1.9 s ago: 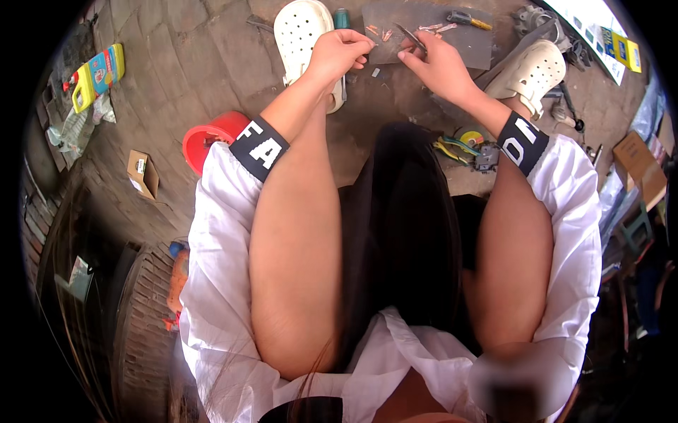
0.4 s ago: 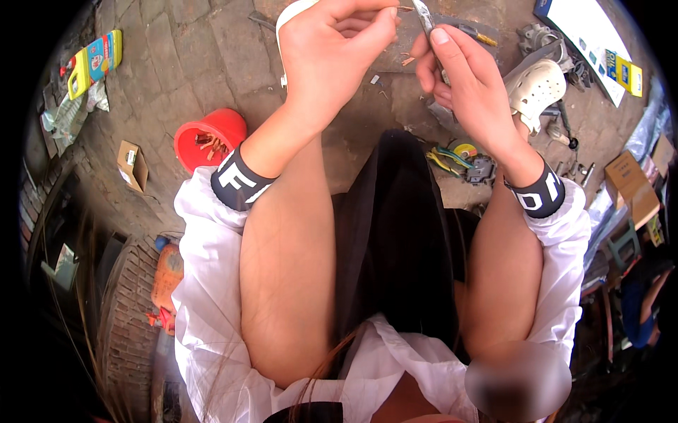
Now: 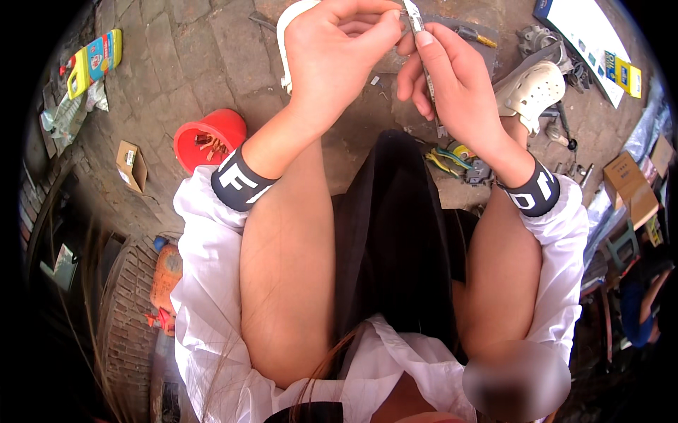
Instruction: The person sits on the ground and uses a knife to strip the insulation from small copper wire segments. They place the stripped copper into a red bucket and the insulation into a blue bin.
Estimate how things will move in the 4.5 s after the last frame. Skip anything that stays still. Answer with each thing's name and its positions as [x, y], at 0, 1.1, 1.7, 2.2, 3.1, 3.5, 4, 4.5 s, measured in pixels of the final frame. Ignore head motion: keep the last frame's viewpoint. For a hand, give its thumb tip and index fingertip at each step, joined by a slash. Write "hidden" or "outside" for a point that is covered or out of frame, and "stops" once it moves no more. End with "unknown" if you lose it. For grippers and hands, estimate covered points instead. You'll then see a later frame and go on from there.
small metal knife: [421, 38] [404, 27] [393, 25] [391, 14] [415, 27] [392, 16] [391, 15] [451, 2]
short copper wire segment: [405, 13] [390, 13] [379, 1] outside outside [403, 5] [406, 14] [408, 22]
left hand: [397, 15]/[398, 11] [382, 15]/[386, 19] [373, 7]/[382, 2] [379, 5]/[381, 0] outside outside [379, 5]/[377, 4] [391, 19]/[393, 14]
right hand: [422, 34]/[402, 52] [409, 31]/[388, 49] [398, 34]/[380, 59] [395, 22]/[386, 49] [418, 7]/[416, 41] [398, 23]/[391, 55] [399, 22]/[400, 54] outside/[448, 15]

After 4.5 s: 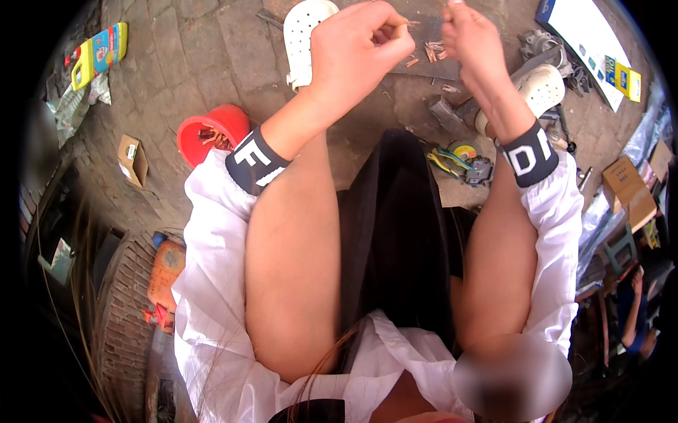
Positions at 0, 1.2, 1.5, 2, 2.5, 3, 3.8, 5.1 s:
small metal knife: [453, 4] [400, 19] [400, 16] [398, 8] [406, 23] [469, 8] [504, 5] hidden
short copper wire segment: [412, 23] [395, 7] [392, 7] [388, 6] [384, 5] [397, 8] outside hidden
left hand: [395, 20]/[398, 15] [385, 12]/[390, 10] [386, 8]/[390, 10] outside [374, 5]/[377, 3] [378, 6]/[388, 14] [392, 26]/[393, 28] unknown
right hand: outside/[451, 17] [409, 26]/[411, 59] [407, 22]/[406, 52] [416, 9]/[415, 35] [413, 27]/[418, 65] [453, 4]/[449, 24] [478, 1]/[473, 6] unknown

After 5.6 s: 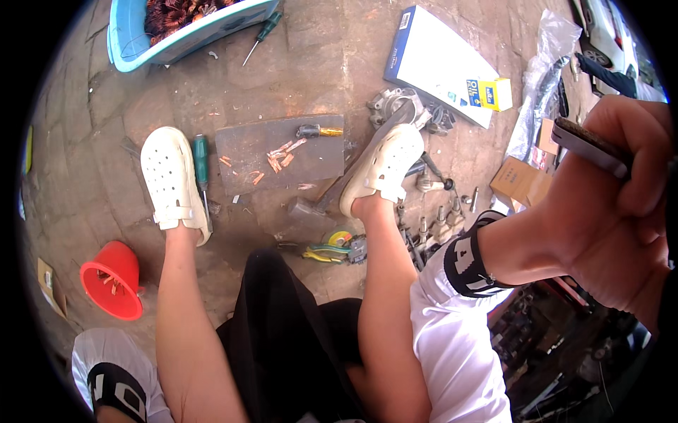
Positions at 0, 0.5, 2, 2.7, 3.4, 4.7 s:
small metal knife: [591, 148] hidden [285, 162] [290, 154] [303, 156] [261, 162]
short copper wire segment: hidden hidden [260, 176] [259, 162] [263, 166] [240, 148]
left hand: [161, 153]/[172, 133] [173, 156]/[180, 140] [223, 167]/[226, 152] [248, 172]/[249, 160] [249, 172]/[251, 162] [229, 155]/[237, 157]

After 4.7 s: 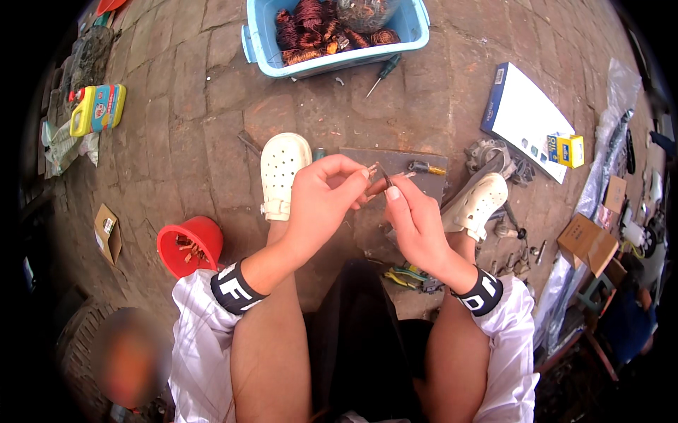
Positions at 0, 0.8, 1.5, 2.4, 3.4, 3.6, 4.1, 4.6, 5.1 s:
small metal knife: [389, 184] [388, 188] [385, 187] [385, 187] [382, 187] [381, 187] [372, 194] [380, 187] [371, 190]
short copper wire segment: [373, 169] [374, 171] [372, 170] [372, 171] [373, 179] [372, 179] [364, 189] [371, 180] [364, 186]
left hand: [363, 173]/[368, 175] [364, 175]/[368, 178] [360, 176]/[367, 178] [362, 175]/[368, 181] [364, 185]/[369, 187] [365, 185]/[368, 186] [360, 192]/[360, 195] [367, 186]/[370, 188] [361, 191]/[362, 194]
right hand: [392, 189]/[383, 200] [381, 198]/[385, 189] [382, 198]/[383, 188] [382, 197]/[383, 189] [379, 199]/[383, 198] [378, 199]/[383, 198] [370, 204]/[378, 208] [375, 199]/[379, 197] [368, 203]/[376, 203]

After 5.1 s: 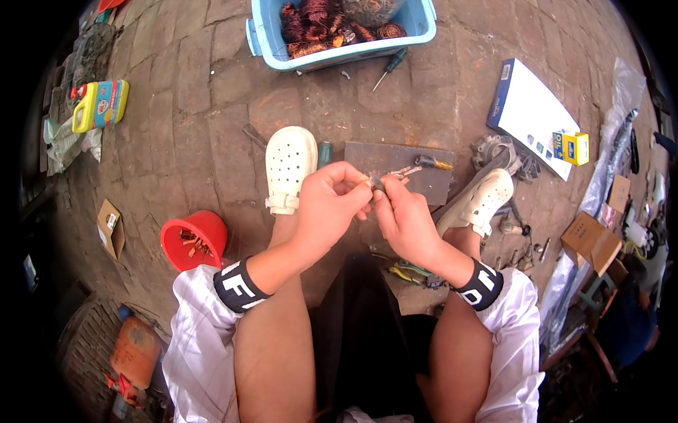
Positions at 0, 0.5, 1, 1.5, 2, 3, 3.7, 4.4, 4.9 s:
small metal knife: [377, 184] [376, 185] [390, 177] [380, 180] [377, 182] [429, 148] [375, 185] [374, 184] [383, 187]
short copper wire segment: [371, 180] [369, 180] [367, 175] [376, 176] [374, 179] [344, 169] [367, 183] stops
left hand: [367, 185]/[369, 188] [366, 184]/[368, 188] [362, 180]/[366, 181] [369, 179]/[374, 179] [368, 182]/[370, 182] [337, 177]/[341, 178] [364, 186]/[365, 185] stops
right hand: [375, 197]/[383, 197] [374, 196]/[383, 195] [388, 185]/[386, 190] [383, 187]/[377, 202] [382, 188]/[384, 207] [426, 157]/[419, 181] [379, 190]/[380, 211] [380, 189]/[386, 211] [390, 193]/[398, 214]

